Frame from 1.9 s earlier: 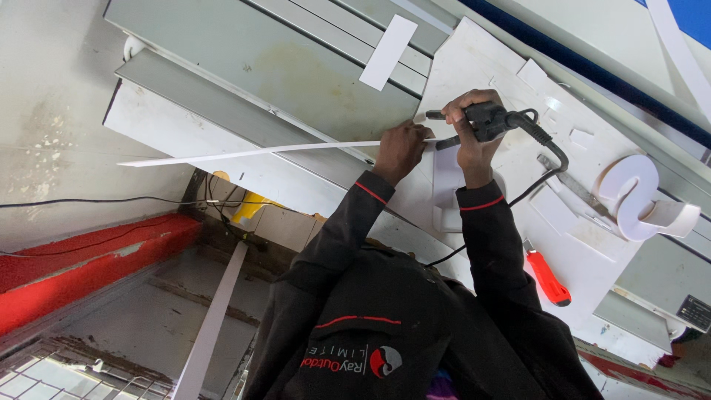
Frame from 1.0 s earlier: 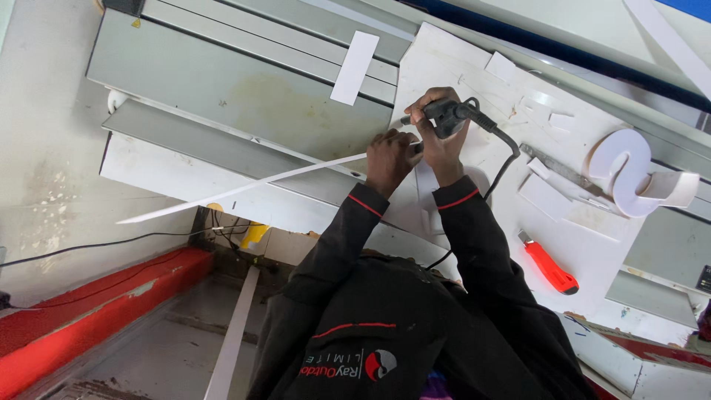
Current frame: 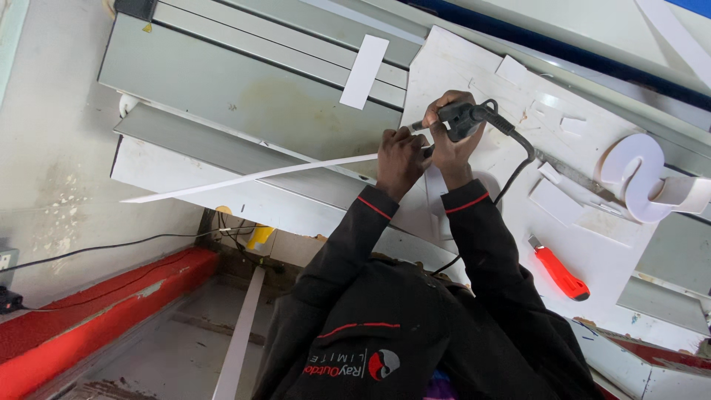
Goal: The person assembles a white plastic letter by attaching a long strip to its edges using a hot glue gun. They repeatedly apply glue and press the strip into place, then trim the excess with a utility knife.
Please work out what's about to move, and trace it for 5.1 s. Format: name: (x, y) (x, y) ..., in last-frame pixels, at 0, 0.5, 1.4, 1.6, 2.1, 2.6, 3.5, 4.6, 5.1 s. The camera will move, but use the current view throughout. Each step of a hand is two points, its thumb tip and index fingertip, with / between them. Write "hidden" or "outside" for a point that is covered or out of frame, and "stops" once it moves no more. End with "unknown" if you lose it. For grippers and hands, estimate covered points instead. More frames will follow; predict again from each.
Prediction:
black hair straightener: (457, 120) (459, 120) (457, 124) (459, 129) (469, 148) (451, 134) (448, 124) (462, 131) (465, 134)
left hand: (428, 155)/(423, 149) (430, 153)/(423, 149) (414, 154)/(422, 144) (412, 156)/(422, 147) (411, 156)/(417, 149) (410, 155)/(415, 148) (421, 158)/(423, 154) (406, 152)/(414, 148) (411, 153)/(417, 145)
right hand: (428, 113)/(437, 107) (430, 110)/(440, 106) (429, 116)/(435, 105) (430, 122)/(436, 108) (443, 138)/(447, 124) (422, 126)/(426, 111) (419, 122)/(425, 103) (432, 124)/(438, 105) (439, 124)/(443, 105)

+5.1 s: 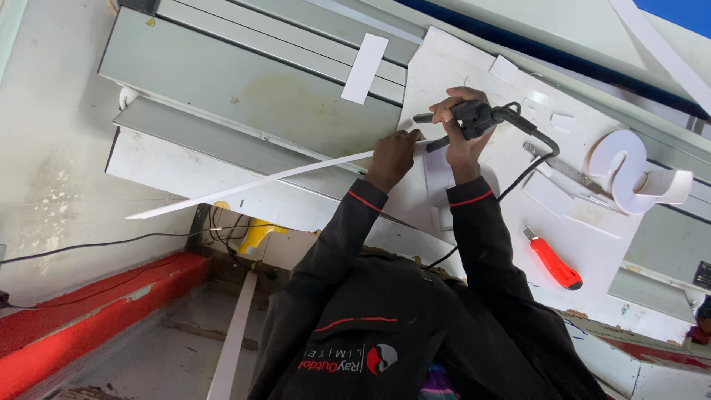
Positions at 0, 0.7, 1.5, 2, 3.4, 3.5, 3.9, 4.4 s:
black hair straightener: (470, 119) (468, 120) (466, 113) (463, 109) (467, 105) (484, 105) (631, 126) (565, 152)
white plastic letter with long edge strip: (439, 187) (439, 186) (438, 187) (437, 186) (439, 189) (442, 184) (458, 188) (455, 189)
left hand: (411, 147)/(418, 139) (410, 147)/(417, 139) (411, 146)/(419, 138) (431, 152)/(427, 142) (429, 149)/(426, 147) (415, 148)/(426, 137) (427, 143)/(435, 133) (417, 146)/(420, 139)
right hand: (445, 109)/(449, 91) (444, 112)/(445, 94) (441, 105)/(445, 88) (437, 101)/(441, 84) (441, 103)/(448, 83) (462, 91)/(473, 78) (692, 136)/(657, 130) (593, 158)/(573, 151)

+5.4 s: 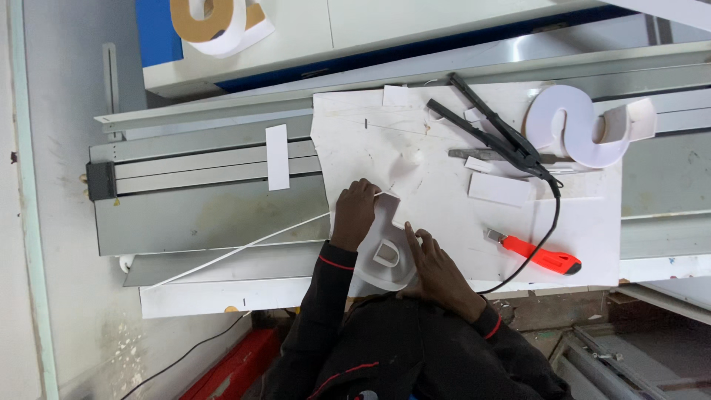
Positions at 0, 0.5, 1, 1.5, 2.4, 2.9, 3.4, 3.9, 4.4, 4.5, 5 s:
white plastic letter with long edge strip: (384, 244) (381, 228) (383, 225) (382, 218) (383, 236) (378, 230) (380, 221) (377, 215) (377, 214) (376, 212) (379, 223)
left hand: (377, 196)/(378, 193) (364, 197)/(365, 192) (367, 206)/(368, 200) (369, 205)/(372, 196) (364, 204)/(360, 200) (367, 205)/(363, 203) (372, 207)/(369, 204) (368, 205)/(366, 200) (369, 204)/(365, 201) (365, 202)/(363, 200) (375, 212)/(367, 209)
right hand: (397, 297)/(407, 224) (399, 201)/(397, 199) (392, 197)/(395, 200) (390, 192)/(385, 191) (389, 198)/(381, 191) (394, 200)/(389, 194) (394, 206)/(389, 198) (385, 202)/(383, 192) (383, 201)/(383, 190) (382, 200)/(382, 189) (378, 211)/(386, 196)

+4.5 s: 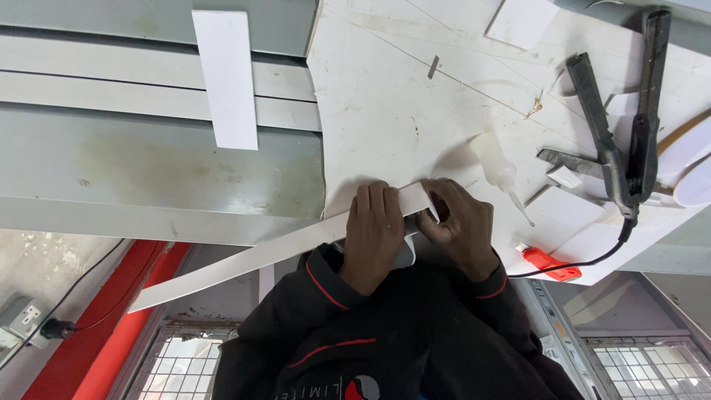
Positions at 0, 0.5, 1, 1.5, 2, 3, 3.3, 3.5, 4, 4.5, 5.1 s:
white plastic letter with long edge strip: (409, 228) (406, 233) (404, 234) (407, 236) (405, 240) (399, 230) (399, 239) (400, 245) (399, 246) (396, 250) (395, 254)
small translucent glue bottle: (494, 164) (494, 164) (494, 164) (494, 164) (494, 164) (471, 272) (449, 239) (447, 241) (441, 242) (429, 245) (436, 249)
left hand: (393, 200)/(390, 196) (400, 206)/(389, 197) (384, 199)/(381, 198) (393, 205)/(387, 199) (388, 204)/(383, 205) (392, 194)/(385, 196) (395, 200)/(385, 200) (395, 206)/(386, 206) (394, 206)/(385, 209) stops
right hand: (419, 204)/(424, 184) (407, 213)/(423, 188) (408, 211)/(424, 186) (407, 209)/(421, 187) (409, 205)/(424, 188) (448, 304)/(486, 288) (427, 259)/(455, 255) (427, 255)/(451, 254) (421, 255)/(445, 252) (408, 263)/(431, 255) (415, 272)/(437, 257)

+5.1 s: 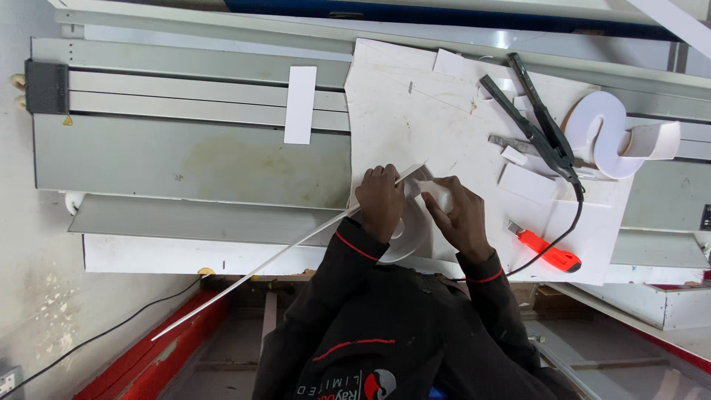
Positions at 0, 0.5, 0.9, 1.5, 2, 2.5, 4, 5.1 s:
white plastic letter with long edge strip: (408, 222) (406, 220) (408, 214) (413, 212) (410, 205) (398, 205) (395, 206) (399, 219)
small translucent glue bottle: (437, 194) (484, 179) (465, 143) (455, 137) stops
left hand: (399, 179)/(395, 183) (399, 177)/(393, 183) (400, 172)/(395, 180) (400, 181)/(398, 181) (399, 192)/(395, 182) (372, 201)/(371, 194) (366, 207)/(368, 199) (364, 212)/(368, 198)
right hand: (423, 192)/(436, 183) (478, 180)/(498, 176) (460, 146)/(483, 139) (415, 167)/(428, 170) (421, 181)/(431, 177) (418, 171)/(427, 167) (416, 167)/(428, 167) (447, 138)/(491, 113)

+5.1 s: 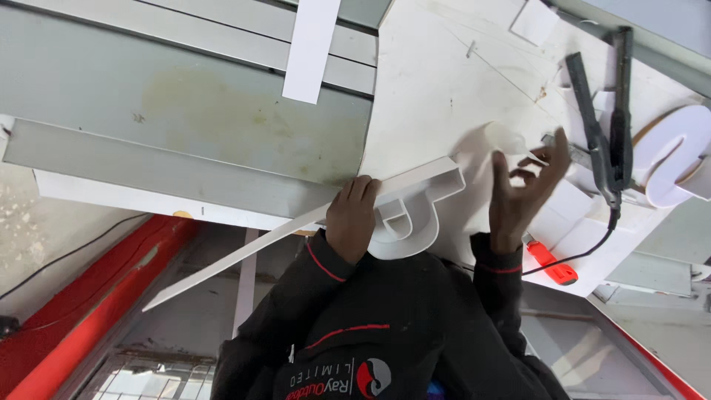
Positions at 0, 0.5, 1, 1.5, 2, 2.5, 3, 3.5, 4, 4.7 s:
white plastic letter with long edge strip: (405, 214) (403, 217) (398, 213) (397, 213) (399, 213) (399, 211) (394, 211) (396, 211) (376, 220) (384, 220)
small translucent glue bottle: (505, 141) (470, 250) (437, 229) (439, 222) (455, 213) (434, 226) (428, 228) (528, 208) (516, 201) (516, 201)
left hand: (368, 196)/(375, 183) (370, 188)/(374, 182) (371, 186)/(375, 181) (370, 188)/(374, 183) (370, 187)/(374, 183) (371, 185)/(375, 180) (372, 189)/(375, 182) (373, 187)/(374, 181) (414, 174)/(404, 190) (438, 196)/(421, 203)
right hand: (495, 146)/(564, 130) (455, 254)/(479, 240) (421, 232)/(443, 224) (428, 225)/(449, 221) (448, 214)/(465, 215) (424, 228)/(444, 225) (417, 231)/(435, 224) (518, 219)/(547, 215) (493, 248)/(502, 245) (464, 204)/(446, 195)

